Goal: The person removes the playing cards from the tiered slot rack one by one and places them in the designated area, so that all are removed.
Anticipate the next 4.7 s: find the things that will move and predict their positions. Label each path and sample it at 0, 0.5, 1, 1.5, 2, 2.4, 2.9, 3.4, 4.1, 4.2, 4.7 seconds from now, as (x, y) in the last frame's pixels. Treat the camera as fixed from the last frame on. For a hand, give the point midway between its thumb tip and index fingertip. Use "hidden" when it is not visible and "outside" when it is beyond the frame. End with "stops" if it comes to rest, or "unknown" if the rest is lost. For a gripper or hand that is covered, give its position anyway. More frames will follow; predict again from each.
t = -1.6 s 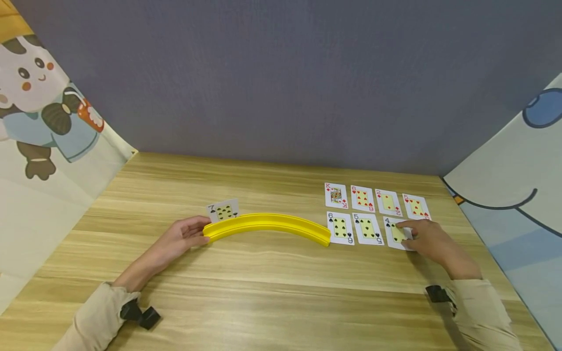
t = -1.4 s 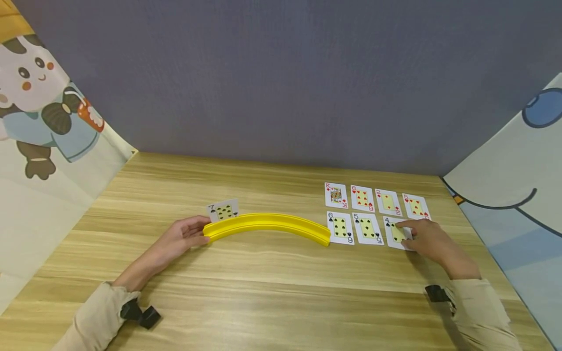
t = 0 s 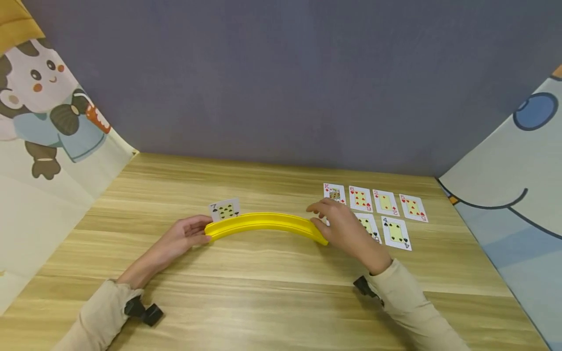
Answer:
seven of spades playing card: (226, 211) (226, 211) (226, 211) (229, 210) (232, 194) (238, 199) (247, 186) (251, 186) (272, 192) (274, 192) (298, 184)
right hand: (311, 217) (270, 217) (243, 216) (241, 219) (239, 210) (248, 201) (253, 191) (258, 190) (279, 197) (281, 197) (306, 187)

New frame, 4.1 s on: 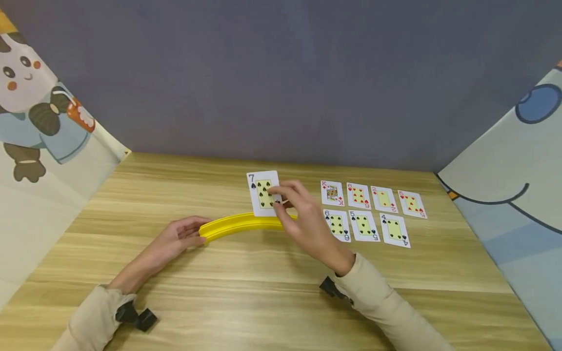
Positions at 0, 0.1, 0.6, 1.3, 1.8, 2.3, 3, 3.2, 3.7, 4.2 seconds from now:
seven of spades playing card: (265, 193) (268, 193) (293, 184) (336, 193) (365, 195) (389, 201) (413, 211) (418, 213) (425, 219) (422, 229)
right hand: (273, 199) (275, 199) (301, 188) (347, 199) (377, 201) (400, 203) (424, 211) (430, 212) (436, 218) (431, 230)

